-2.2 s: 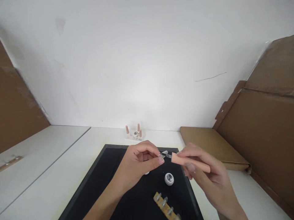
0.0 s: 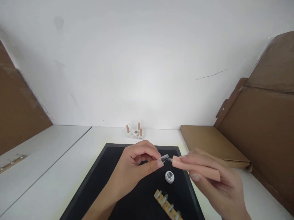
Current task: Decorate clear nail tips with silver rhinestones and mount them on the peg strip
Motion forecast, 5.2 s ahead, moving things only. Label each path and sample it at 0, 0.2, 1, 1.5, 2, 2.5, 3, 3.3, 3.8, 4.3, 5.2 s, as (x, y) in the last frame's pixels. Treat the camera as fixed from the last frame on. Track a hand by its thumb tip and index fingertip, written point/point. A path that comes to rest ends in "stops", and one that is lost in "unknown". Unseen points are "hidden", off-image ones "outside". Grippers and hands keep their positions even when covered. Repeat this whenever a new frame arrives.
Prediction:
pink-handled gel brush: (193, 167) (197, 163) (195, 170) (196, 166) (193, 165) (196, 166) (194, 171) (198, 167) (191, 172) (192, 170) (201, 163)
clear nail tip on metal peg: (164, 158) (161, 160) (164, 160) (160, 155) (162, 159) (163, 161) (165, 158) (163, 159) (165, 154) (166, 155) (163, 167)
left hand: (163, 162)/(163, 164) (162, 163)/(162, 166) (162, 163)/(164, 167) (159, 157)/(162, 160) (161, 161)/(158, 162) (160, 161)/(157, 164) (159, 158)/(158, 162) (158, 160)/(157, 163) (159, 155)/(157, 160) (159, 156)/(159, 159) (159, 163)/(162, 168)
right hand: (189, 170)/(181, 163) (193, 166)/(185, 160) (189, 170)/(179, 164) (198, 175)/(184, 168) (189, 166)/(180, 161) (189, 166)/(182, 163) (188, 172)/(180, 171) (190, 168)/(182, 164) (187, 172)/(177, 173) (186, 171)/(176, 168) (199, 162)/(189, 160)

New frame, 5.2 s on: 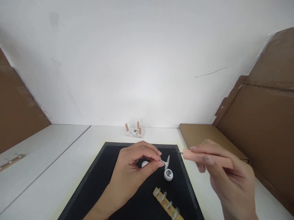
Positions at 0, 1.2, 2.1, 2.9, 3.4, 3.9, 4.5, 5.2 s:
pink-handled gel brush: (204, 158) (204, 155) (204, 154) (203, 156) (205, 156) (205, 164) (202, 167) (199, 170)
clear nail tip on metal peg: hidden (163, 154) (156, 179) (154, 178) stops
small white gel jar with foil rim: (169, 175) (169, 175) (169, 175) (169, 175) (156, 155) (152, 156) (152, 156) (157, 154)
left hand: (161, 160)/(163, 164) (163, 153)/(163, 156) (158, 177)/(158, 171) (162, 182)/(166, 162) (157, 159)/(159, 144) (151, 167)/(156, 149) (159, 166)/(157, 148) (162, 168)/(157, 144)
right hand: (201, 157)/(192, 155) (201, 155)/(193, 156) (200, 150)/(190, 150) (198, 152)/(188, 151) (202, 152)/(191, 150) (198, 161)/(190, 159) (193, 168)/(182, 158) (194, 167)/(180, 162)

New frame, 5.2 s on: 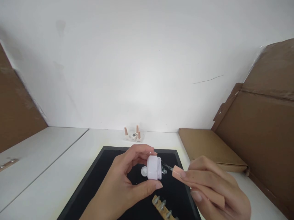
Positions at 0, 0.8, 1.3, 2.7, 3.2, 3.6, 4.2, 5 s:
pink-handled gel brush: (195, 184) (199, 185) (199, 183) (199, 182) (200, 184) (191, 168) (188, 169) (197, 180)
small white gel jar with foil rim: (154, 168) (155, 167) (152, 166) (151, 160) (148, 161) (147, 180) (142, 192) (139, 195)
left hand: (159, 180)/(155, 154) (158, 180)/(156, 156) (156, 177)/(159, 151) (146, 150)/(153, 137) (148, 161)/(151, 142) (142, 178)/(153, 156) (142, 202)/(143, 182) (131, 177)/(131, 183)
right hand: (190, 181)/(176, 175) (194, 181)/(181, 174) (193, 180)/(182, 175) (192, 179)/(181, 172) (192, 183)/(183, 177) (191, 154)/(183, 167) (188, 159)/(179, 168) (196, 168)/(187, 178)

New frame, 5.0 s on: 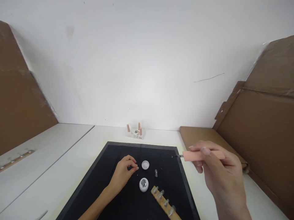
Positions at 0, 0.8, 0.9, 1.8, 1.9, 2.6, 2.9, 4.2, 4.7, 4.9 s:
pink-handled gel brush: (200, 156) (208, 156) (208, 156) (206, 155) (205, 154) (202, 151) (202, 152) (201, 150) (192, 149) (189, 149)
clear nail tip on metal peg: (156, 173) (156, 173) (156, 173) (156, 173) (156, 173) (156, 173) (156, 173) (159, 151) (161, 146) (160, 143)
left hand: (138, 166)/(137, 171) (157, 155)/(157, 149) (158, 154)/(157, 148) (153, 162)/(161, 155) (154, 165)/(161, 154) (153, 163)/(162, 152) (153, 174)/(161, 165) (162, 157)/(153, 155) (163, 153)/(160, 151) (162, 152)/(159, 150)
right hand: (199, 146)/(192, 155) (206, 148)/(202, 161) (206, 148)/(198, 157) (205, 147)/(196, 153) (205, 146)/(195, 151) (202, 146)/(193, 152) (201, 146)/(193, 151) (198, 145)/(192, 149) (189, 153)/(181, 148) (188, 151)/(180, 146)

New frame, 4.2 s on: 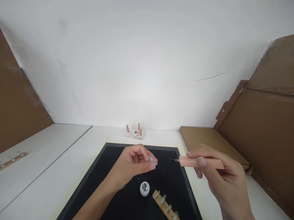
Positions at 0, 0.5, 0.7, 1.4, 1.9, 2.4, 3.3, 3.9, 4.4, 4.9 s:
pink-handled gel brush: (198, 162) (187, 162) (184, 163) (183, 164) (183, 164) (178, 160) (178, 159) (187, 157) (188, 168) (194, 169)
clear nail tip on metal peg: (153, 161) (155, 159) (155, 157) (154, 157) (159, 161) (156, 159) (158, 163) stops
left hand: (157, 166)/(147, 164) (157, 162)/(154, 160) (157, 161)/(153, 159) (159, 160)/(153, 161) (160, 166)/(158, 163) (160, 165)/(158, 160) (162, 172)/(160, 168) (160, 170)/(155, 168) (159, 170)/(158, 168) (157, 169)/(156, 167)
right hand: (196, 156)/(188, 160) (184, 167)/(175, 160) (183, 165)/(174, 159) (181, 164)/(180, 162) (181, 167)/(181, 164) (177, 154)/(174, 157) (175, 151)/(175, 160) (187, 151)/(183, 154) (185, 170)/(181, 166) (191, 173)/(189, 171)

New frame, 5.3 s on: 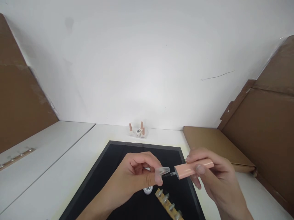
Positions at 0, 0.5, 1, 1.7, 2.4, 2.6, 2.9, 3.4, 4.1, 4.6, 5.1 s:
pink-handled gel brush: (191, 169) (188, 165) (192, 163) (200, 178) (191, 172) (191, 172) (191, 173) (191, 174) (197, 164) (193, 174) (190, 175)
clear nail tip on metal peg: (162, 171) (162, 174) (162, 174) (162, 167) (159, 163) (160, 162) (161, 163) (162, 164) (156, 166) (158, 166) (161, 171)
left hand: (166, 179)/(165, 178) (166, 178)/(165, 180) (165, 178)/(166, 180) (162, 173)/(161, 172) (157, 169)/(157, 166) (158, 168)/(158, 165) (160, 169)/(158, 166) (161, 173)/(160, 170) (159, 169)/(157, 172) (160, 166)/(160, 167) (162, 170)/(164, 175)
right hand: (195, 162)/(186, 163) (191, 154)/(183, 162) (195, 150)/(186, 159) (196, 180)/(193, 175) (196, 174)/(188, 182) (196, 174)/(187, 187) (197, 175)/(188, 189) (197, 177)/(188, 192) (198, 168)/(201, 154) (187, 179)/(184, 173) (181, 173)/(181, 173)

